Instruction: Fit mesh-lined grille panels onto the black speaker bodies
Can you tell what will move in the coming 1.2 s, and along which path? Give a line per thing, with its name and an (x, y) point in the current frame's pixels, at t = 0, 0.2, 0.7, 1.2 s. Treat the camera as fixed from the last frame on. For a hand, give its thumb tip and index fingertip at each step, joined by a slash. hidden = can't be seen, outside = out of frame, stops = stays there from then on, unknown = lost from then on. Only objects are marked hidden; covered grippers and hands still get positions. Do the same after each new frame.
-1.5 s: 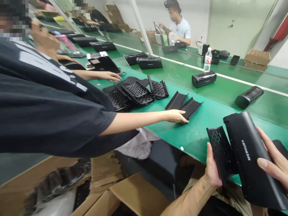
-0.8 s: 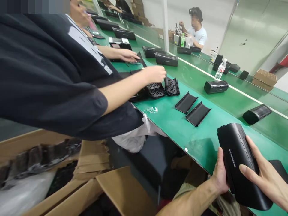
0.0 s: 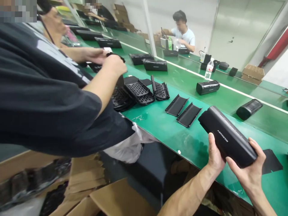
black Merkury speaker body: (228, 137) (241, 142) (243, 142) (244, 142)
left hand: (210, 133)/(226, 130) (216, 130)/(207, 109) (217, 136)/(216, 115) (233, 159)/(222, 117)
right hand: (229, 160)/(255, 144) (247, 158)/(262, 140) (276, 162)/(274, 133) (257, 156)/(255, 131)

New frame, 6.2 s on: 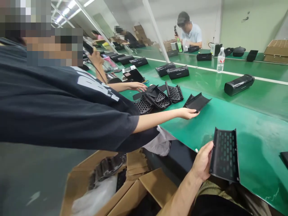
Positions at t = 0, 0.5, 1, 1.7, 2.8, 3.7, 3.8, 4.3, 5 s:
black Merkury speaker body: hidden hidden hidden (252, 150) (254, 139) (256, 137) (255, 141) (257, 140) (262, 157)
black mesh-lined grille panel: (225, 154) (224, 156) (238, 150) (234, 152) hidden hidden hidden hidden (261, 152)
left hand: (214, 141)/(218, 143) (213, 142)/(230, 146) (224, 140)/(248, 140) (227, 142)/(238, 128) unknown

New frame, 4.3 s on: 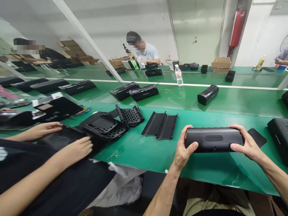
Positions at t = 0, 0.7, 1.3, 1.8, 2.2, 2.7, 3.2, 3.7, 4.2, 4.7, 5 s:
black Merkury speaker body: (214, 140) (224, 152) hidden hidden hidden hidden hidden hidden hidden hidden hidden
black mesh-lined grille panel: (167, 127) (167, 127) (167, 127) (167, 127) (176, 131) (190, 159) (191, 162) (193, 161) stops
left hand: (197, 145)/(191, 126) (199, 147)/(196, 129) (169, 137)/(173, 139) (160, 142)/(159, 142) (173, 144)/(171, 146) (171, 149)/(185, 146) (183, 155)/(187, 152) (187, 157)/(188, 154) (187, 156)/(185, 152) (186, 156)/(185, 152) (183, 153)/(184, 147)
right hand: (231, 144)/(230, 128) (233, 160)/(224, 140) unknown

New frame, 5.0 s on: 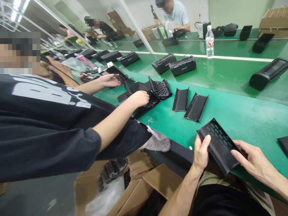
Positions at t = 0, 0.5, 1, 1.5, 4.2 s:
black Merkury speaker body: (268, 74) (268, 74) (268, 74) (268, 74) outside
black mesh-lined grille panel: (219, 146) (216, 146) (215, 146) (216, 146) (206, 148)
left hand: (208, 135)/(208, 129) (210, 137)/(209, 133) (208, 137)/(209, 134) (210, 137)/(208, 133) (200, 132)/(220, 132)
right hand: (232, 151)/(229, 146) (232, 151)/(228, 146) (232, 150)/(228, 146) (230, 151)/(227, 145) outside/(281, 86)

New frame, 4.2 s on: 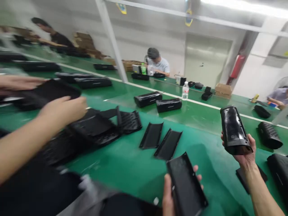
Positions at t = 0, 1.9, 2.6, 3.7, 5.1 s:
black Merkury speaker body: (235, 130) (218, 156) (218, 151) (223, 174) hidden
black mesh-lined grille panel: (186, 185) hidden hidden (223, 176) hidden
right hand: (251, 133)/(231, 128) (228, 177)/(237, 152) (228, 166)/(231, 138) (236, 162)/(233, 170) unknown

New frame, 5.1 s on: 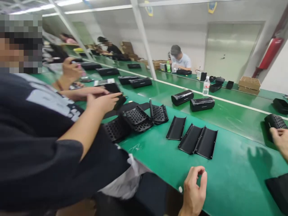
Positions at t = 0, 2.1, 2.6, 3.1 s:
black mesh-lined grille panel: (207, 143) (203, 170) (179, 164) (185, 182)
black Merkury speaker body: (202, 104) (202, 104) (208, 104) (230, 112)
left hand: (205, 169)/(206, 172) (193, 160)/(213, 164) (171, 165)/(188, 158) (178, 169)/(196, 163)

